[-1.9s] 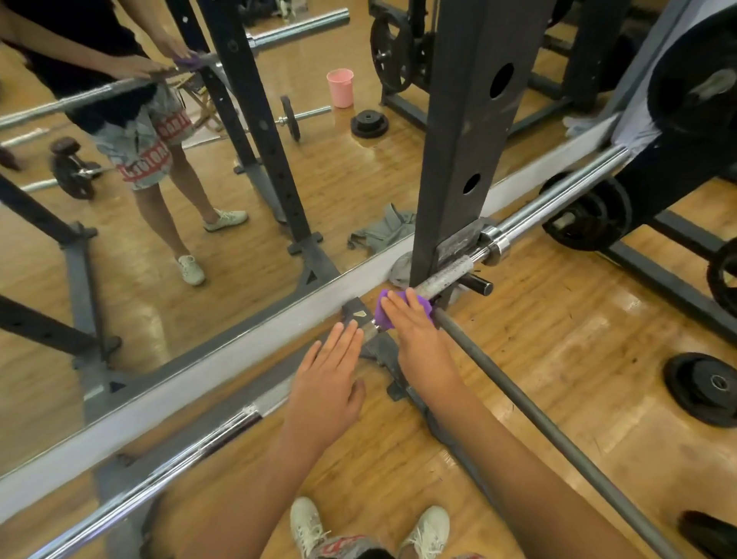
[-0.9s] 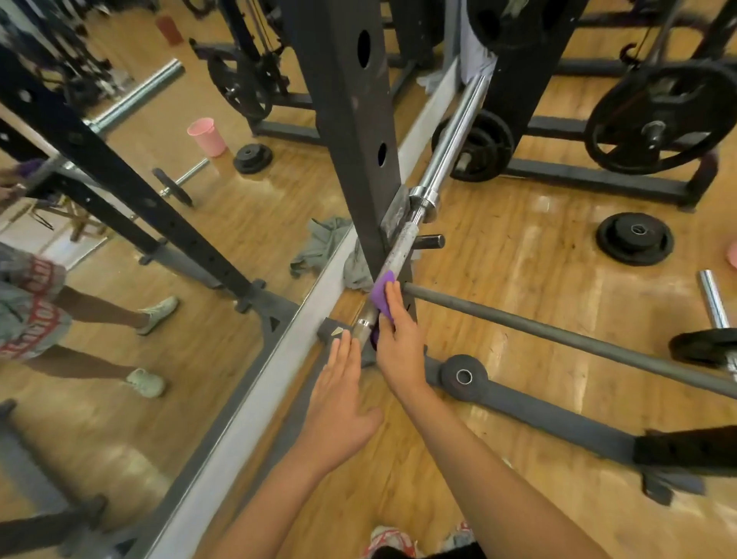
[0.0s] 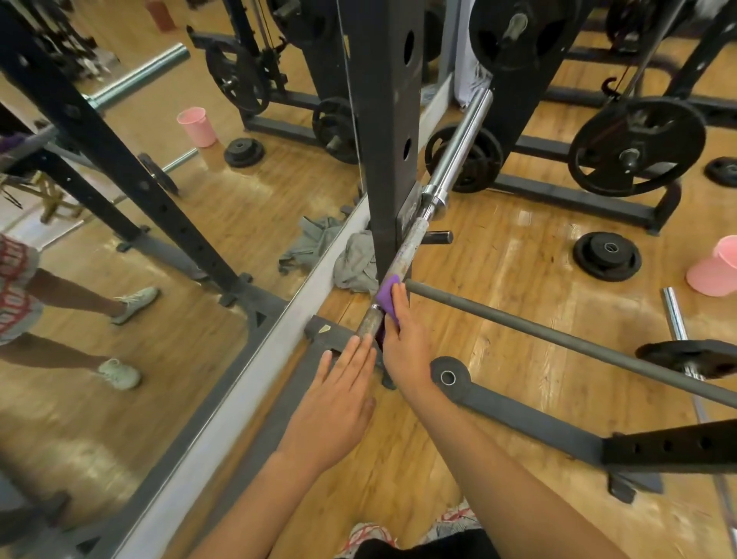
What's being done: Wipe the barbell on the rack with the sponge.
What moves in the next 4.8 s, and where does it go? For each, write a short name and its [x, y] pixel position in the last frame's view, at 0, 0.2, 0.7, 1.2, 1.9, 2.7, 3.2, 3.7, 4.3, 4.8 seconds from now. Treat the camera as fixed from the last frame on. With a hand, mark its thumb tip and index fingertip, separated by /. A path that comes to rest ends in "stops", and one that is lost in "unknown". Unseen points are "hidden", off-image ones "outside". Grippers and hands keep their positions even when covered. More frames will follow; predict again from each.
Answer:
purple sponge: [389, 295] [397, 276] [391, 286] [391, 277] [379, 304] [381, 297] [375, 317] [368, 321] [376, 308] [383, 334]
left hand: [369, 399]/[369, 350] [367, 396]/[370, 347] [348, 391]/[367, 345] [355, 392]/[363, 348] [375, 395]/[358, 352] [373, 394]/[357, 346] [375, 403]/[359, 355] [372, 406]/[358, 360] [362, 418]/[357, 359] [364, 418]/[358, 358]
right hand: [391, 314]/[399, 279] [396, 293]/[405, 263] [392, 300]/[400, 270] [407, 295]/[392, 266] [406, 323]/[367, 300] [407, 315]/[367, 293] [399, 339]/[362, 313] [399, 343]/[365, 314] [394, 319]/[377, 287] [382, 346]/[393, 314]

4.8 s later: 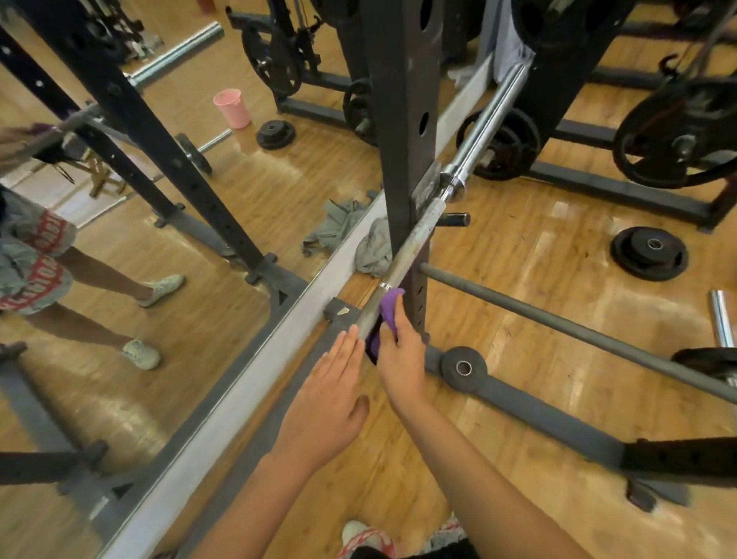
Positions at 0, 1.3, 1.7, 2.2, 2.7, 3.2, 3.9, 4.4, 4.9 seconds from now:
purple sponge: [389, 313] [377, 307] [400, 265] [384, 298] [384, 288] [368, 321] [373, 309] [366, 325] [387, 290]
left hand: [363, 393]/[361, 334] [364, 398]/[357, 340] [362, 394]/[355, 338] [358, 392]/[353, 341] [352, 405]/[329, 362] [343, 395]/[331, 361] [341, 397]/[332, 361] [344, 401]/[332, 363] [347, 403]/[333, 362]
right hand: [388, 325]/[401, 294] [389, 333]/[385, 288] [419, 289]/[407, 247] [402, 320]/[391, 279] [401, 308]/[363, 283] [399, 335]/[348, 318] [401, 326]/[349, 311] [391, 346]/[340, 326] [409, 311]/[366, 291]

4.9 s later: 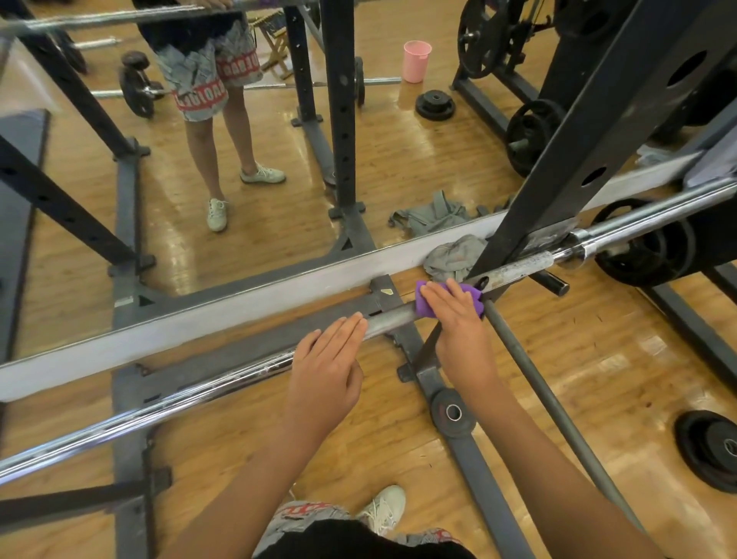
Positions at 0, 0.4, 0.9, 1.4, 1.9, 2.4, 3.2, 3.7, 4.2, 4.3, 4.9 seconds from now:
purple sponge: [447, 300] [406, 317] [431, 301] [430, 305] [409, 316] [397, 320] [376, 332] [399, 315] [397, 314] [400, 314] [407, 312]
left hand: [350, 364]/[362, 324] [351, 363]/[357, 327] [325, 365]/[351, 329] [324, 369]/[349, 329] [325, 370]/[349, 331] [317, 361]/[349, 331] [294, 366]/[329, 338] [287, 366]/[328, 339] [285, 371]/[323, 345] [286, 370]/[324, 344] [304, 382]/[319, 341]
right hand: [452, 330]/[429, 288] [408, 351]/[385, 304] [426, 334]/[442, 293] [416, 319]/[442, 299] [396, 333]/[424, 310] [382, 337]/[410, 315] [366, 347]/[394, 323] [399, 336]/[388, 298] [413, 346]/[384, 300] [410, 346]/[383, 300] [403, 339]/[385, 300]

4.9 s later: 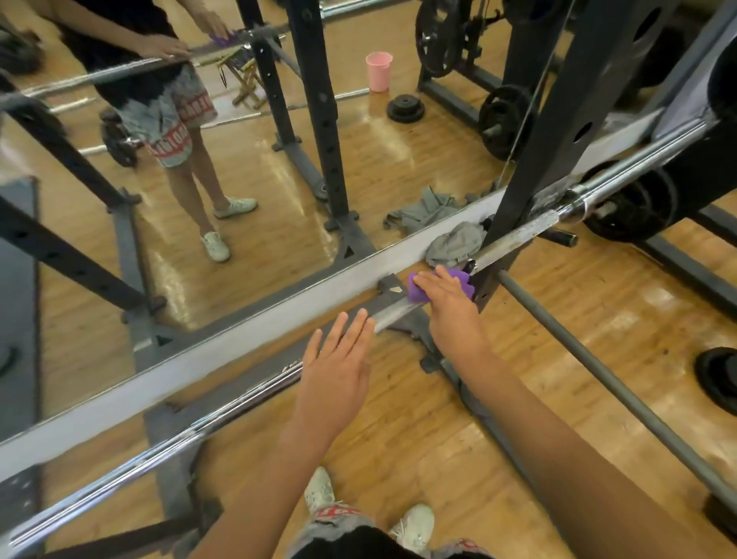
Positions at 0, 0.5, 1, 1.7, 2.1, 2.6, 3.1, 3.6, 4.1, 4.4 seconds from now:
purple sponge: [439, 285] [450, 277] [410, 307] [413, 295] [390, 311] [416, 294] [416, 296] [391, 311] [377, 320] [415, 298]
left hand: [360, 362]/[366, 324] [386, 368]/[365, 322] [377, 372]/[366, 323] [352, 384]/[355, 326] [348, 382]/[357, 327] [348, 370]/[363, 319] [338, 370]/[364, 321] stops
right hand: [439, 310]/[417, 278] [462, 302]/[434, 268] [423, 331]/[393, 292] [433, 330]/[411, 289] [416, 340]/[393, 299] [409, 326]/[425, 291] [412, 325]/[429, 289] [385, 335]/[405, 300] [375, 339]/[396, 306] [409, 318]/[429, 290]

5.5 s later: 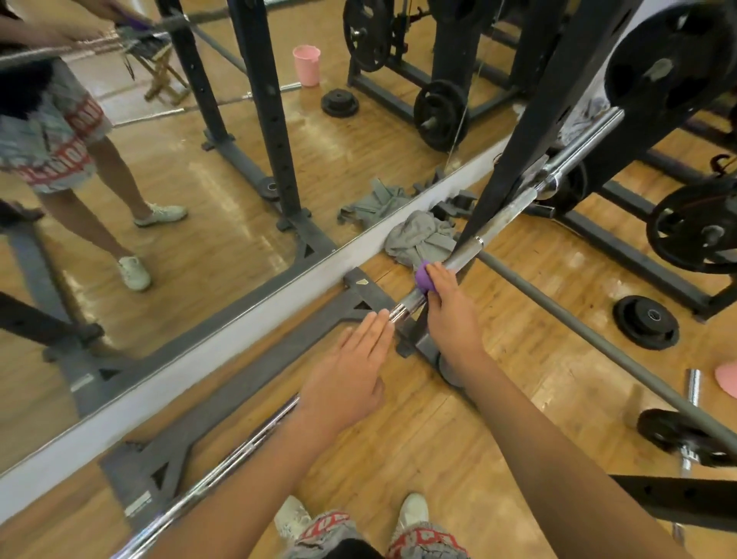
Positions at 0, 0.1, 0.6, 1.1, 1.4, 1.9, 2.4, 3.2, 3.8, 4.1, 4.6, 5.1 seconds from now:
purple sponge: [425, 277] [429, 275] [421, 292] [410, 304] [420, 291] [417, 295] [416, 300] [417, 301] [407, 307] [402, 314] [378, 334] [373, 341]
left hand: [376, 372]/[387, 318] [365, 394]/[372, 337] [373, 412]/[358, 353] [372, 408]/[358, 352] [370, 404]/[359, 351] [369, 404]/[359, 351] [369, 408]/[360, 351] [348, 401]/[356, 349] [343, 419]/[361, 350] [337, 417]/[362, 354] stops
right hand: [436, 289]/[430, 263] [440, 290]/[431, 262] [421, 314]/[397, 287] [411, 331]/[386, 300] [427, 315]/[398, 284] [429, 312]/[394, 286] [425, 320]/[396, 286] [411, 326]/[424, 290] [402, 329]/[419, 297] [400, 336]/[416, 304] [378, 357]/[395, 321] [371, 362]/[388, 330]

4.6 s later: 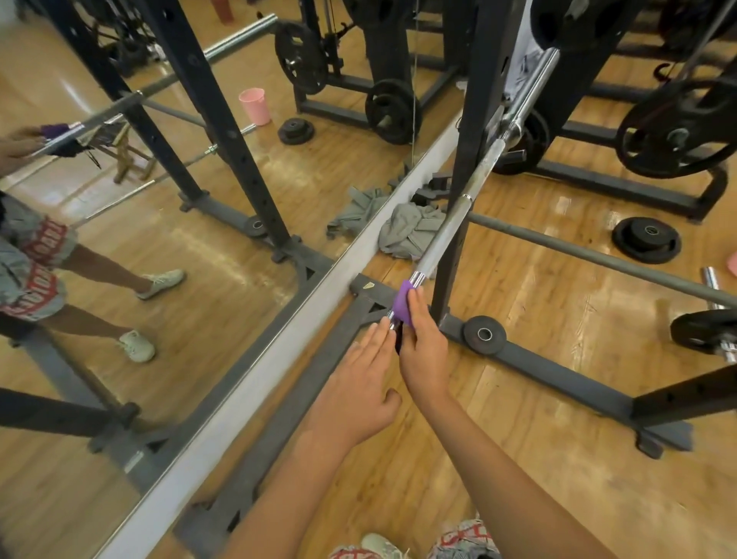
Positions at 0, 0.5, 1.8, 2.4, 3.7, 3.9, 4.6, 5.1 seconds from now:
purple sponge: [404, 303] [402, 311] [414, 284] [401, 302] [409, 285] [415, 277] [408, 293] [400, 303]
left hand: [392, 386]/[393, 322] [391, 387]/[393, 323] [385, 404]/[362, 363] [388, 401]/[359, 362] [394, 403]/[359, 360] [396, 405]/[359, 360] [385, 412]/[362, 361] [376, 419]/[363, 364]
right hand: [411, 324]/[416, 287] [406, 330]/[412, 296] [420, 306]/[389, 289] [416, 321]/[379, 303] [430, 310]/[389, 291] [428, 303]/[394, 276] [419, 327]/[406, 282] [411, 334]/[402, 288]

